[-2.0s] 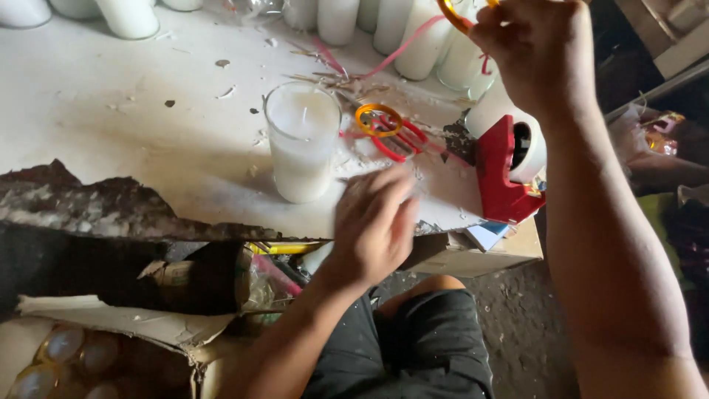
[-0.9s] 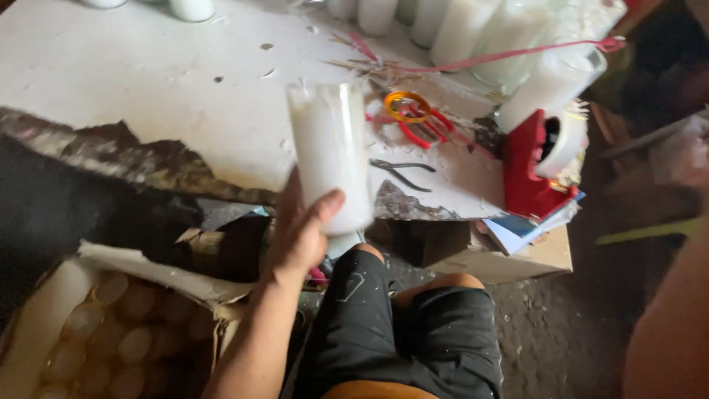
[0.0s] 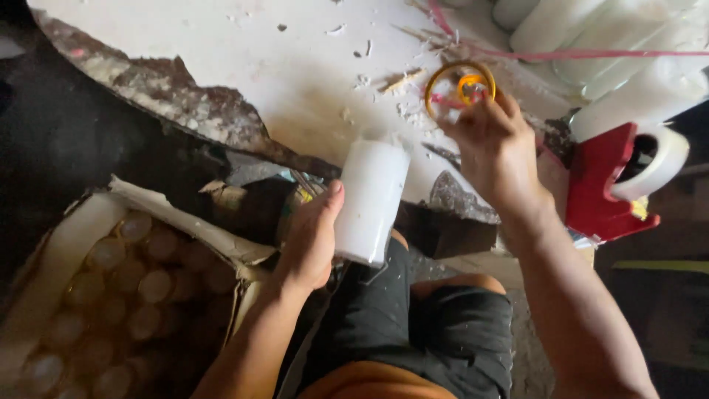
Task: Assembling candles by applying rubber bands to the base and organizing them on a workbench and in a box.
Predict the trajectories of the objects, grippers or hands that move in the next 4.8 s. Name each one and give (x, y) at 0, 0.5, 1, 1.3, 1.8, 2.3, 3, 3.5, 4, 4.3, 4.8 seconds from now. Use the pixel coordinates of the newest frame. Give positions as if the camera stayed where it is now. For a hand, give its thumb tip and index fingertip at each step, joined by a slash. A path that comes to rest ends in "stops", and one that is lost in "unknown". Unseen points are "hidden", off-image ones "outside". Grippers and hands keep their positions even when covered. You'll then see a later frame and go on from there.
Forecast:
white candle in glass jar: (370, 199) (374, 197) (362, 209) (367, 208) (367, 221) (376, 206) (377, 204) (379, 192) (354, 192) (352, 187) (400, 167)
large gold ring: (460, 95) (418, 135) (375, 215) (372, 195) (446, 126) (450, 120) (473, 94) (425, 199) (428, 135) (414, 132) (478, 195)
left hand: (352, 178)/(375, 192) (332, 184)/(362, 205) (326, 187)/(357, 197) (332, 188)/(354, 193) (350, 215)/(375, 204) (345, 195)/(379, 187) (354, 200)/(376, 194) (349, 189)/(373, 190) (326, 184)/(367, 178) (323, 179)/(361, 177) (372, 140)/(404, 146)
right hand: (444, 138)/(454, 139) (415, 239)/(408, 203) (386, 241)/(393, 227) (388, 210)/(416, 201) (431, 178)/(435, 170) (441, 181)/(436, 164) (457, 135)/(460, 135) (439, 191)/(461, 196) (411, 224)/(399, 196) (421, 177)/(412, 165) (407, 244)/(408, 248)

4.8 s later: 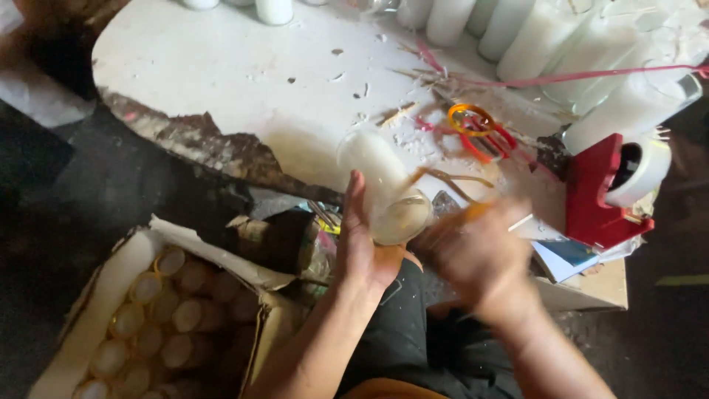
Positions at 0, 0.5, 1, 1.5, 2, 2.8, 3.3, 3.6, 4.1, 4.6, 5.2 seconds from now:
white candle in glass jar: (382, 186) (362, 225) (347, 235) (342, 237) (356, 249) (366, 244) (418, 151) (439, 165) (460, 180) (439, 156) (415, 146)
large gold ring: (449, 203) (413, 177) (378, 173) (399, 133) (380, 202) (456, 133) (471, 121) (489, 115) (493, 122) (530, 105) (452, 87)
left hand: (354, 166)/(386, 167) (335, 215)/(356, 211) (321, 228)/(349, 221) (315, 226)/(356, 226) (347, 232)/(349, 229) (375, 268)/(350, 214) (429, 179)/(380, 130) (432, 192)/(406, 136) (446, 193)/(462, 145) (427, 179)/(414, 130) (444, 170)/(383, 77)
right hand: (392, 253)/(393, 256) (413, 209)/(403, 207) (377, 206)/(389, 210) (391, 188)/(406, 189) (388, 216)/(400, 221) (453, 152)/(458, 129) (470, 131)/(456, 129) (484, 133)/(478, 133) (502, 151)/(493, 151) (539, 130)/(535, 128) (452, 136)/(451, 119)

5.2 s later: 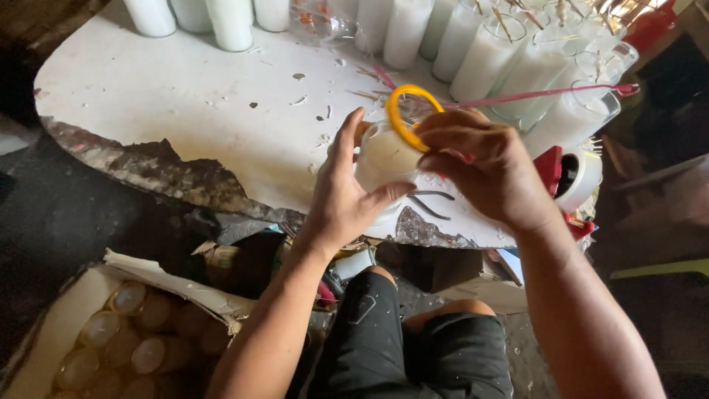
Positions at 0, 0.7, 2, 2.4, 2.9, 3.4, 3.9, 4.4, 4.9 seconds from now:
large gold ring: (417, 119) (397, 146) (400, 155) stops
strip of clear tape: hidden hidden hidden hidden hidden hidden (563, 321) (564, 287) (453, 197)
left hand: (414, 194)/(353, 109) (406, 187)/(382, 120) (398, 197)/(380, 118) (396, 186)/(394, 108) (525, 288)/(523, 269) (575, 240)/(576, 249) (577, 236)/(582, 249) (530, 253)/(539, 250) (356, 186)/(362, 180)
right hand: (419, 163)/(417, 147) (410, 171)/(400, 163) (429, 170)/(431, 133) (424, 171)/(437, 135) (609, 218)/(620, 200) (587, 216)/(630, 185) outside (569, 337)/(602, 317) (505, 193)/(512, 189)

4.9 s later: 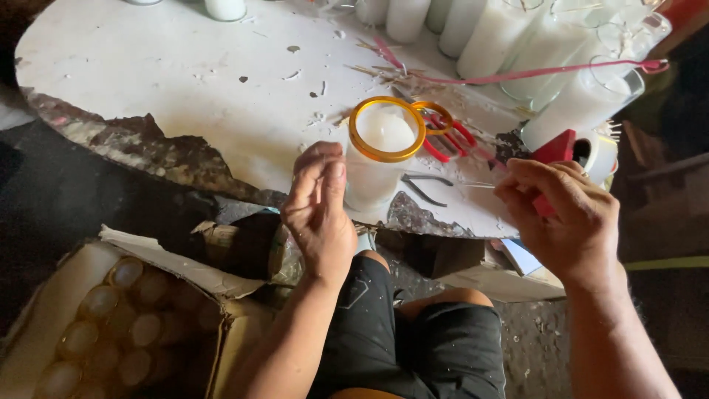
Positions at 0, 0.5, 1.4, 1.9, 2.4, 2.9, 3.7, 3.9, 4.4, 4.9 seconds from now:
white candle in glass jar: (378, 158) (378, 158) (389, 148) (386, 152) (389, 155) (386, 156) (386, 161) (387, 162) (383, 151) (378, 145)
left hand: (337, 168)/(343, 162) (348, 134)/(336, 126) (423, 166)/(376, 99) (412, 179)/(383, 97) (423, 175)/(362, 93) (411, 179)/(369, 96) (404, 187)/(386, 95) (401, 187)/(391, 98) (420, 171)/(367, 95) (393, 166)/(359, 90)
right hand: (503, 180)/(510, 175) (496, 178)/(499, 171) (421, 243)/(423, 231) (432, 132)/(440, 124) (416, 177)/(429, 159) (438, 160)/(453, 164) (440, 112)/(420, 98) (421, 120)/(409, 106) (438, 114)/(427, 101) (484, 149)/(484, 140)

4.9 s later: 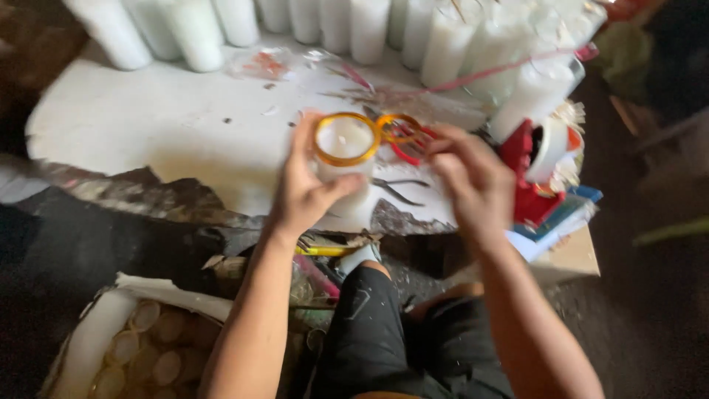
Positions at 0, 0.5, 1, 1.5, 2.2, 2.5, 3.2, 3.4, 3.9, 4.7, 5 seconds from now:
white candle in glass jar: (346, 164) (347, 167) (347, 167) (347, 167) (347, 167) (347, 167) (353, 164) (358, 172) (339, 168) (330, 185) (330, 172)
large gold ring: (345, 139) (346, 142) (346, 142) (346, 142) (346, 142) (346, 142) (354, 142) (359, 153) (339, 150) (330, 161) (331, 149)
strip of clear tape: hidden hidden (564, 277) (536, 288) (377, 187) hidden hidden hidden hidden hidden hidden
left hand: (359, 180)/(319, 120) (549, 252)/(561, 242) (531, 192)/(557, 217) (529, 214)/(542, 218) (304, 168)/(303, 163) (307, 146)/(298, 150) (386, 178)/(329, 132) (391, 198)/(350, 133) (373, 183)/(320, 119) (330, 216)/(344, 119) (334, 195)/(320, 112)
right hand: (436, 154)/(436, 146) (560, 181)/(575, 163) (562, 362)/(605, 350) (540, 340)/(559, 322) (430, 197)/(433, 197) (428, 196)/(428, 198) (424, 229)/(419, 236) (413, 155)/(417, 153) (377, 182)/(377, 167) (349, 192)/(342, 117) (374, 131)/(370, 125)

